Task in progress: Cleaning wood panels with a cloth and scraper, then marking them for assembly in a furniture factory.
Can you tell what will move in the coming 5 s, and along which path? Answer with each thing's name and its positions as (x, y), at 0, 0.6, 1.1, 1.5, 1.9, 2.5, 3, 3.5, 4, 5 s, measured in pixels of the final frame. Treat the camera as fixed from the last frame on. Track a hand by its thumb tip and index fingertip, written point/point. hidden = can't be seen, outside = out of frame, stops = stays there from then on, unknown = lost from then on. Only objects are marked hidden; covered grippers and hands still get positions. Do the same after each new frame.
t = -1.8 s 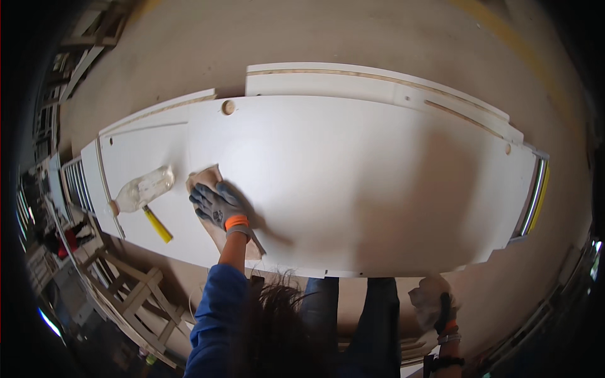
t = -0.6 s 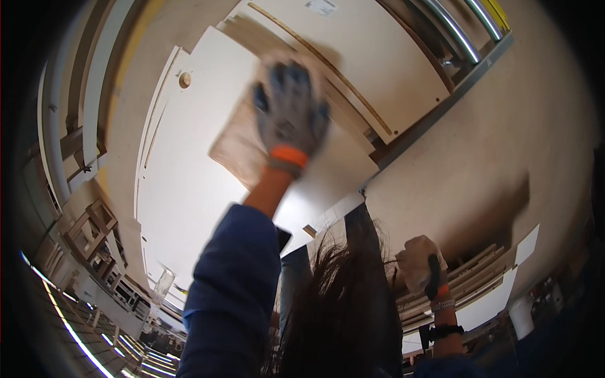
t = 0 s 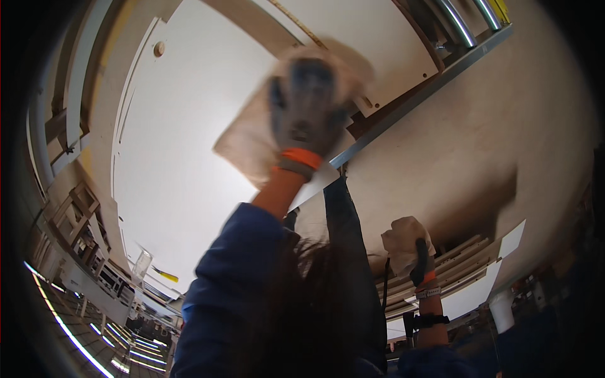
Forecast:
stained brown cloth: (284, 118) (219, 229) (181, 262) (181, 245) (168, 271) (163, 269) (168, 277) stops
pale beige cloth: (406, 244) (389, 238) (338, 254) (279, 268) (249, 268) (192, 258) (158, 275) (158, 293) (162, 289) (172, 284)
left hand: (336, 109)/(319, 74) (247, 231)/(231, 212) (180, 258)/(178, 256) (176, 236)/(167, 227) (164, 274)/(157, 272) (165, 270)/(159, 274) (155, 286)/(159, 280) (166, 299)/(159, 295) (170, 305)/(165, 301) (143, 261)/(142, 261)
right hand: (420, 240)/(414, 235) (402, 230)/(398, 228) (333, 247)/(341, 235) (264, 266)/(279, 254) (227, 266)/(247, 251) (174, 261)/(189, 244) (158, 286)/(162, 273) (149, 289)/(155, 282) (171, 295)/(168, 286) (162, 285)/(165, 273)

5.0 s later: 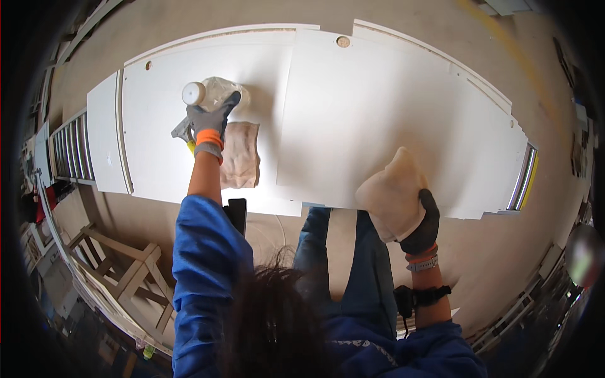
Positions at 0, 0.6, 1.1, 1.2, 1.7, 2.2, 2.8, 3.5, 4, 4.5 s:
pale beige cloth: (393, 196) (312, 200) (242, 356) (266, 371) (420, 359) outside outside outside (448, 361) (451, 367)
clear plastic bottle: (217, 94) (320, 315) outside outside outside outside outside outside outside outside
left hand: (234, 94)/(202, 90) (331, 299)/(305, 274) outside outside outside outside outside outside outside outside
right hand: (427, 190)/(401, 175) (359, 214)/(347, 207) (339, 362)/(293, 341) (345, 375)/(286, 356) (500, 345)/(427, 327) outside outside (506, 361)/outside (498, 342)/(440, 353) (496, 343)/(456, 360)

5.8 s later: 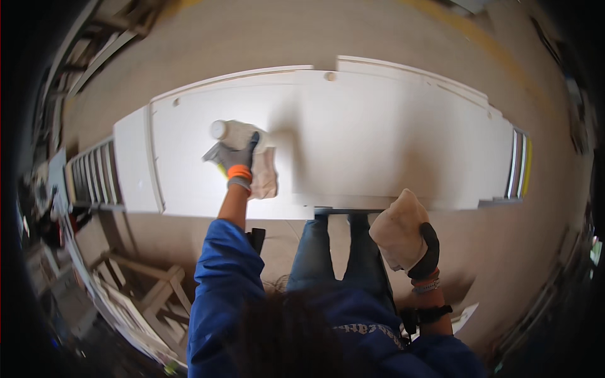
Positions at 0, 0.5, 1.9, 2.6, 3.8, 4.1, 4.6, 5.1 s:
pale beige cloth: (399, 230) (416, 235) (489, 182) (495, 116) (492, 146) (485, 195) (494, 162) (458, 105)
left hand: (255, 138)/(229, 138) (249, 156)/(236, 160) (449, 134)/(451, 112) (452, 138)/(454, 115) (449, 134)/(454, 112) (448, 130)/(451, 109) (450, 137)/(451, 114) (446, 150)/(440, 130)
right hand: (426, 223)/(400, 213) (438, 236)/(419, 220) (483, 173)/(492, 179) (490, 119)/(497, 118) (485, 148)/(495, 145) (478, 196)/(488, 194) (485, 158)/(496, 159) (454, 113)/(455, 99)

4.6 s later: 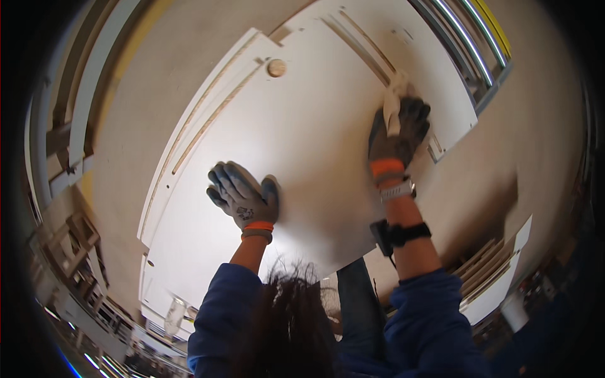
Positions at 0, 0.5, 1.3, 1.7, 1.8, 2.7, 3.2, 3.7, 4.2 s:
pale beige cloth: (399, 104) (224, 131) (195, 164) (189, 175) (189, 173) (157, 252) (150, 253) (153, 260) (156, 267)
left hand: (266, 181)/(226, 165) (289, 189)/(259, 170) (210, 277)/(187, 285) (214, 277)/(190, 285) (215, 276)/(191, 284) (218, 271)/(196, 278) (218, 280)/(202, 276) (229, 298)/(214, 296) (228, 299)/(213, 296)
right hand: (375, 118)/(399, 96) (227, 158)/(214, 129) (196, 183)/(183, 164) (194, 193)/(182, 171) (191, 188)/(183, 170) (163, 262)/(149, 248) (161, 261)/(147, 250) (174, 274)/(158, 265) (169, 276)/(153, 267)

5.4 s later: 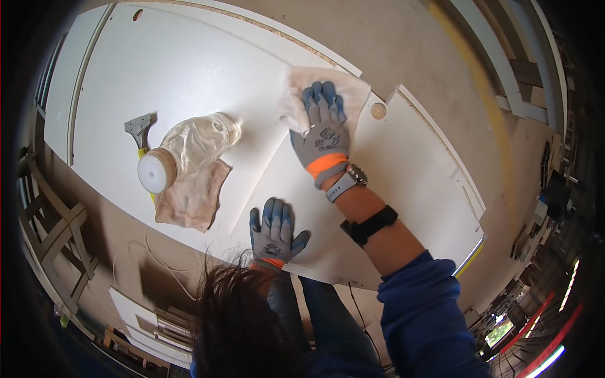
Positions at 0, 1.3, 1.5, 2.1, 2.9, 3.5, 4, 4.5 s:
pale beige cloth: (321, 99) (303, 141) (277, 185) (250, 216) (258, 227) (255, 246) (318, 234) (390, 228)
yellow-handled scraper: (143, 149) (143, 149) (143, 149) (143, 149) (143, 149) (144, 147) (75, 173) (231, 262)
left hand: (306, 234)/(287, 207) (215, 200)/(187, 184) (226, 238)/(213, 228) (218, 261)/(222, 255) (115, 188)/(95, 180) (142, 159)/(133, 146) (94, 186)/(93, 181) (237, 279)/(222, 268)
right hand: (291, 117)/(308, 84) (284, 176)/(278, 143) (274, 210)/(263, 180) (247, 242)/(234, 214) (248, 250)/(242, 225) (247, 264)/(243, 243) (315, 237)/(322, 221) (403, 234)/(399, 219)

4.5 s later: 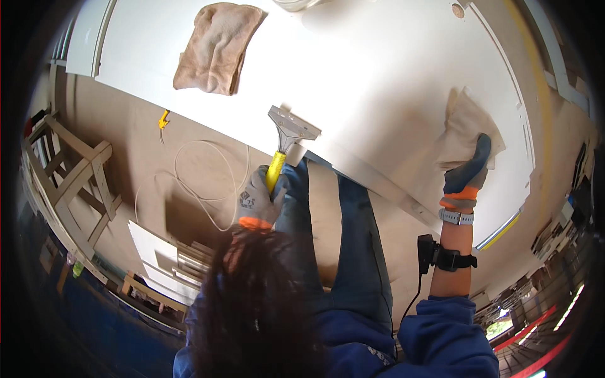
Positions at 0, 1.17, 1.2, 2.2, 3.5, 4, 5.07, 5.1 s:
pale beige cloth: (468, 132) (474, 137) (476, 136) (495, 157) (488, 168) (494, 165) (471, 20) (447, 7)
yellow-handled scraper: (281, 153) (283, 149) (282, 148) (332, 73) outside outside (243, 126) (240, 135)
left hand: (283, 182)/(265, 168) (281, 175)/(266, 159) (280, 174)/(266, 159) (321, 105)/(303, 101) (392, 1)/(369, 2) outside (265, 136)/(260, 141) (260, 144)/(257, 149)
right hand: (485, 136)/(475, 127) (494, 145)/(483, 132) (496, 145)/(483, 131) (479, 169)/(509, 165) (483, 179)/(498, 173) (478, 174)/(507, 176) (467, 41)/(457, 29) (443, 24)/(436, 18)

